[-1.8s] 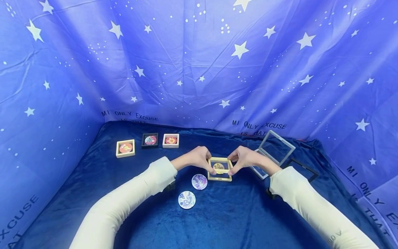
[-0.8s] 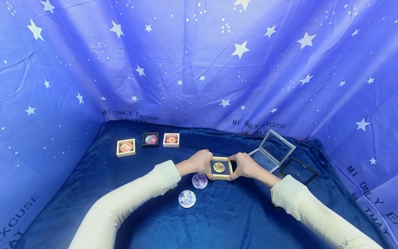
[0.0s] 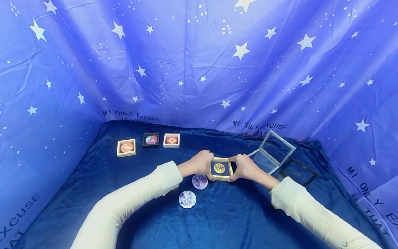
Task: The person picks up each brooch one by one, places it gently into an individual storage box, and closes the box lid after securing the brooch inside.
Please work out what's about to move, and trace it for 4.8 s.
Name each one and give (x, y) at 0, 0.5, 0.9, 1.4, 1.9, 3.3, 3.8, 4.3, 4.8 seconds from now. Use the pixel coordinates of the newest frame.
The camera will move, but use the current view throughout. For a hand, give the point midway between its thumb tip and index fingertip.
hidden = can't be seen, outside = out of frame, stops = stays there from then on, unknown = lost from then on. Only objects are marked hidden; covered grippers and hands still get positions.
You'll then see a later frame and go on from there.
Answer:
large yellow display box with gold brooch: (221, 169) (221, 169) (220, 169) (221, 170) (221, 169) (214, 163) (189, 158) (159, 160) (137, 164)
left hand: (219, 172) (219, 172) (219, 172) (220, 172) (214, 165) (208, 161) (183, 156) (154, 159) (131, 164)
right hand: (233, 171) (233, 172) (233, 172) (233, 172) (233, 172) (233, 164) (237, 153) (256, 141) (277, 135)

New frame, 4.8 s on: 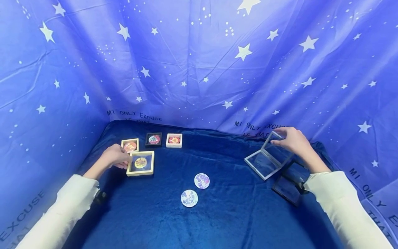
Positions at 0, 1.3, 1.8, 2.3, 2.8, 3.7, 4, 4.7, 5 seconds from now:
large yellow display box with gold brooch: (141, 163) (127, 167) (128, 168) (130, 164) stops
grey hinged display box: (271, 156) (270, 156) (269, 153) (261, 148) (246, 146) (231, 155) (228, 159) (225, 161) (224, 162)
left hand: (135, 163) (121, 167) (120, 167) (122, 165) (123, 161) (188, 153) (199, 160) (209, 177) (209, 181)
right hand: (279, 136) (294, 143) (291, 141) (283, 132) (266, 127) (247, 134) (244, 138) (239, 140) (239, 141)

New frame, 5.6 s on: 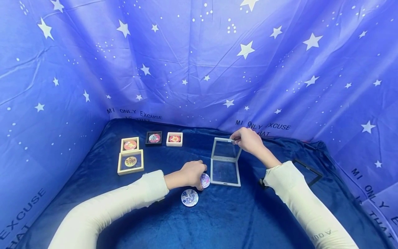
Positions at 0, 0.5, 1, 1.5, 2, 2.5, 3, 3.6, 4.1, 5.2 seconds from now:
round purple brooch: (204, 181) (204, 180) (203, 179) (202, 175) (204, 171) (215, 165) (223, 165) (223, 170) stops
left hand: (209, 182) (208, 182) (207, 183) (206, 179) (208, 175) (219, 168) (227, 168) (228, 172) (227, 173) (232, 162)

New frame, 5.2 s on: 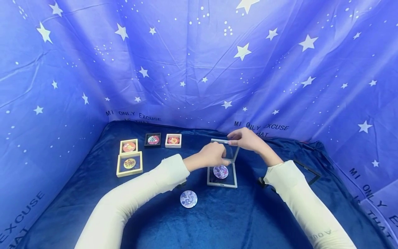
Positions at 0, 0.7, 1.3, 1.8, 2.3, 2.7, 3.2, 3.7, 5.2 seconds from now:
grey hinged display box: (223, 163) (223, 163) (222, 163) (222, 163) (219, 162) (219, 162) (219, 166) (219, 171) (218, 172)
left hand: (231, 163) (221, 142) (220, 148) (219, 149) (217, 148) (216, 148) (216, 152) (216, 162) (213, 176)
right hand: (233, 140) (242, 142) (240, 146) (239, 150) (237, 149) (236, 150) (235, 153) (235, 161) (232, 173)

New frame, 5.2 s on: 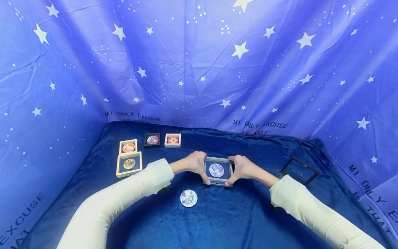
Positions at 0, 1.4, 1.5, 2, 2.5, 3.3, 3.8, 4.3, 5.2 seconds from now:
left hand: (213, 175) (213, 174) (213, 174) (213, 175) (214, 173) (214, 165) (210, 170) stops

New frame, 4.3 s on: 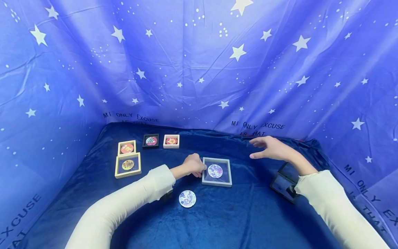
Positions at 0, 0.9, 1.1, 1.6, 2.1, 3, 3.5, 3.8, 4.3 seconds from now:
grey hinged display box: (216, 172) (216, 172) (215, 169) (208, 153) (201, 142) stops
round purple brooch: (215, 171) (215, 171) (213, 168) (207, 152) (199, 142) stops
large black hinged display box: (290, 181) (290, 181) (290, 181) (290, 181) (290, 181) (290, 178) (290, 178) (289, 178) (280, 169)
left hand: (209, 171) (208, 172) (207, 169) (201, 153) (195, 142) (192, 144) stops
right hand: (255, 149) (291, 153) (295, 157) (298, 159) unknown

